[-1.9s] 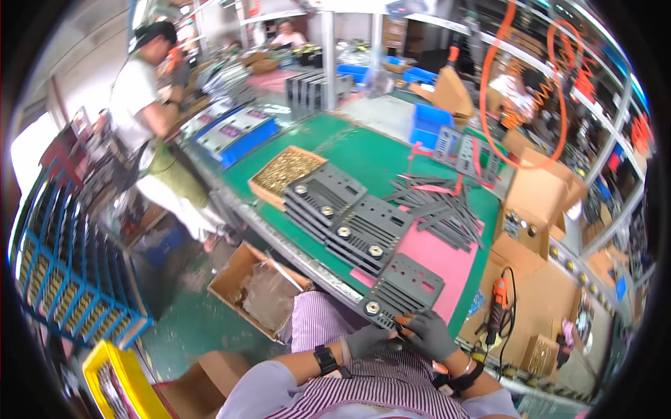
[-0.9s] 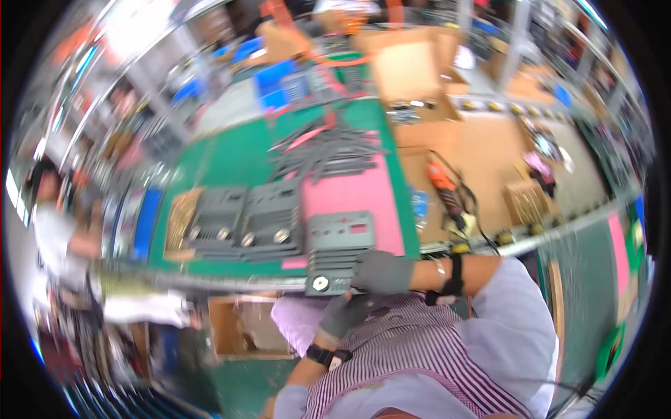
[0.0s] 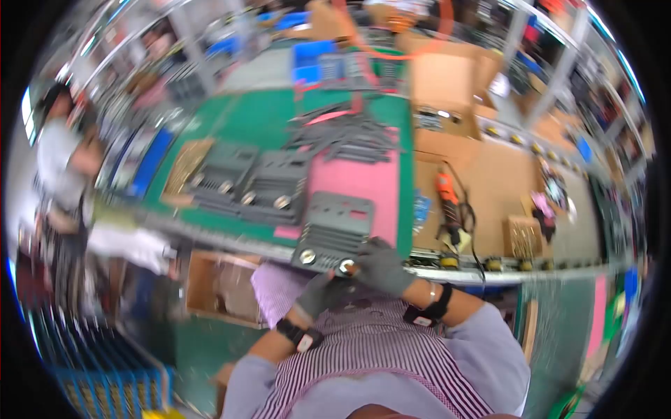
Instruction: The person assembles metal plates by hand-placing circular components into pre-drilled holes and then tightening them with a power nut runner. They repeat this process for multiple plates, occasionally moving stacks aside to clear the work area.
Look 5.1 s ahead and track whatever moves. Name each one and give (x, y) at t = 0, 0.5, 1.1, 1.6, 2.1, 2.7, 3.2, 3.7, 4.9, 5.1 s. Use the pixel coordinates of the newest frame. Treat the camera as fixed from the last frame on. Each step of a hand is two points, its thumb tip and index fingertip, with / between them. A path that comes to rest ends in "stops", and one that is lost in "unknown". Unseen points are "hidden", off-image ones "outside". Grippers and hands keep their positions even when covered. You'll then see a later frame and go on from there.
grey plate with two round sockets: (334, 233) (340, 227) (258, 173) (283, 181) (297, 183) (354, 196) (374, 173) (377, 168) stops
stack of grey plates: (276, 186) (276, 186) (276, 186) (280, 188) (294, 188) (348, 202) (370, 179) stops
stack of grey plates: (222, 180) (222, 180) (222, 180) (228, 178) (228, 182) (240, 186) (284, 184) (287, 188) (288, 180) (278, 168)
grey plate with two round sockets: (223, 171) (223, 171) (223, 171) (229, 173) (228, 177) (240, 181) (285, 177) (288, 181) (286, 166) (276, 153)
black nut runner with orange hose: hidden hidden hidden hidden hidden hidden hidden hidden (413, 72) (386, 195)
left hand: (329, 272)/(349, 270) (315, 271)/(333, 265) (170, 201)/(181, 206) (198, 187)/(205, 192) (202, 204)/(210, 203) (221, 196)/(231, 191) (259, 183)/(268, 178) (266, 188)/(269, 185) (263, 175)/(272, 176) (256, 164)/(276, 158)
right hand: (352, 272)/(357, 262) (367, 262)/(357, 247) (276, 211)/(262, 195) (290, 190)/(298, 199) (305, 192)/(324, 197) (375, 210)/(374, 209) (403, 182)/(399, 182) (474, 14)/(469, 6) (429, 80)/(430, 61) (384, 223)/(399, 206)

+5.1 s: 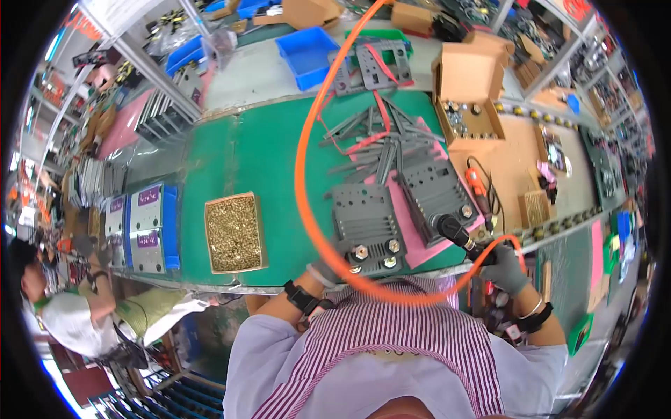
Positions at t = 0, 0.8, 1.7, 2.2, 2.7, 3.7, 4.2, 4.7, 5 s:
grey plate with two round sockets: (367, 224) (363, 220) (369, 219) (362, 201) (353, 201) (290, 176) stops
black nut runner with orange hose: (472, 246) (425, 265) (428, 256) (397, 257) (384, 256) (420, 278) (423, 276) (410, 272) (391, 269)
left hand: (359, 247)/(367, 227) (353, 233)/(354, 225) (353, 232)/(357, 228) (341, 222)/(347, 219) (333, 222)/(336, 216) (344, 255)/(335, 246) (346, 257)/(336, 239) (350, 252)/(343, 239) (349, 256)/(342, 240)
right hand: (477, 273)/(480, 253) (424, 290)/(427, 269) (436, 280)/(435, 260) (411, 285)/(410, 254) (397, 288)/(395, 258) (434, 299)/(431, 275) (433, 293)/(432, 279) (430, 292)/(420, 270) (411, 284)/(399, 264)

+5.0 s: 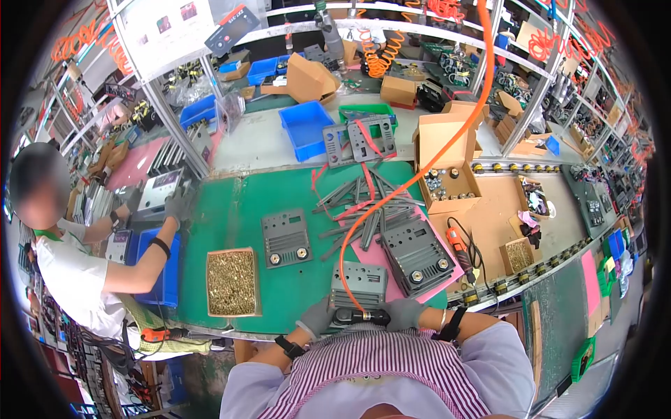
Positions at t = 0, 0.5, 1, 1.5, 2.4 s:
stack of grey plates: (358, 295) (361, 293) (351, 283) (351, 283) (353, 296)
grey plate with two round sockets: (359, 291) (364, 288) (350, 274) (285, 233) (281, 237)
black nut runner with orange hose: (372, 316) (369, 315) (378, 312) (396, 321) (394, 323)
left hand: (335, 305)/(329, 293) (336, 304)/(331, 294) (321, 297)/(322, 278) (266, 252)/(263, 249) (329, 310)/(326, 305)
right hand: (390, 329)/(379, 312) (387, 326)/(382, 309) (397, 315)/(392, 299) (407, 339)/(409, 321) (399, 336)/(402, 320)

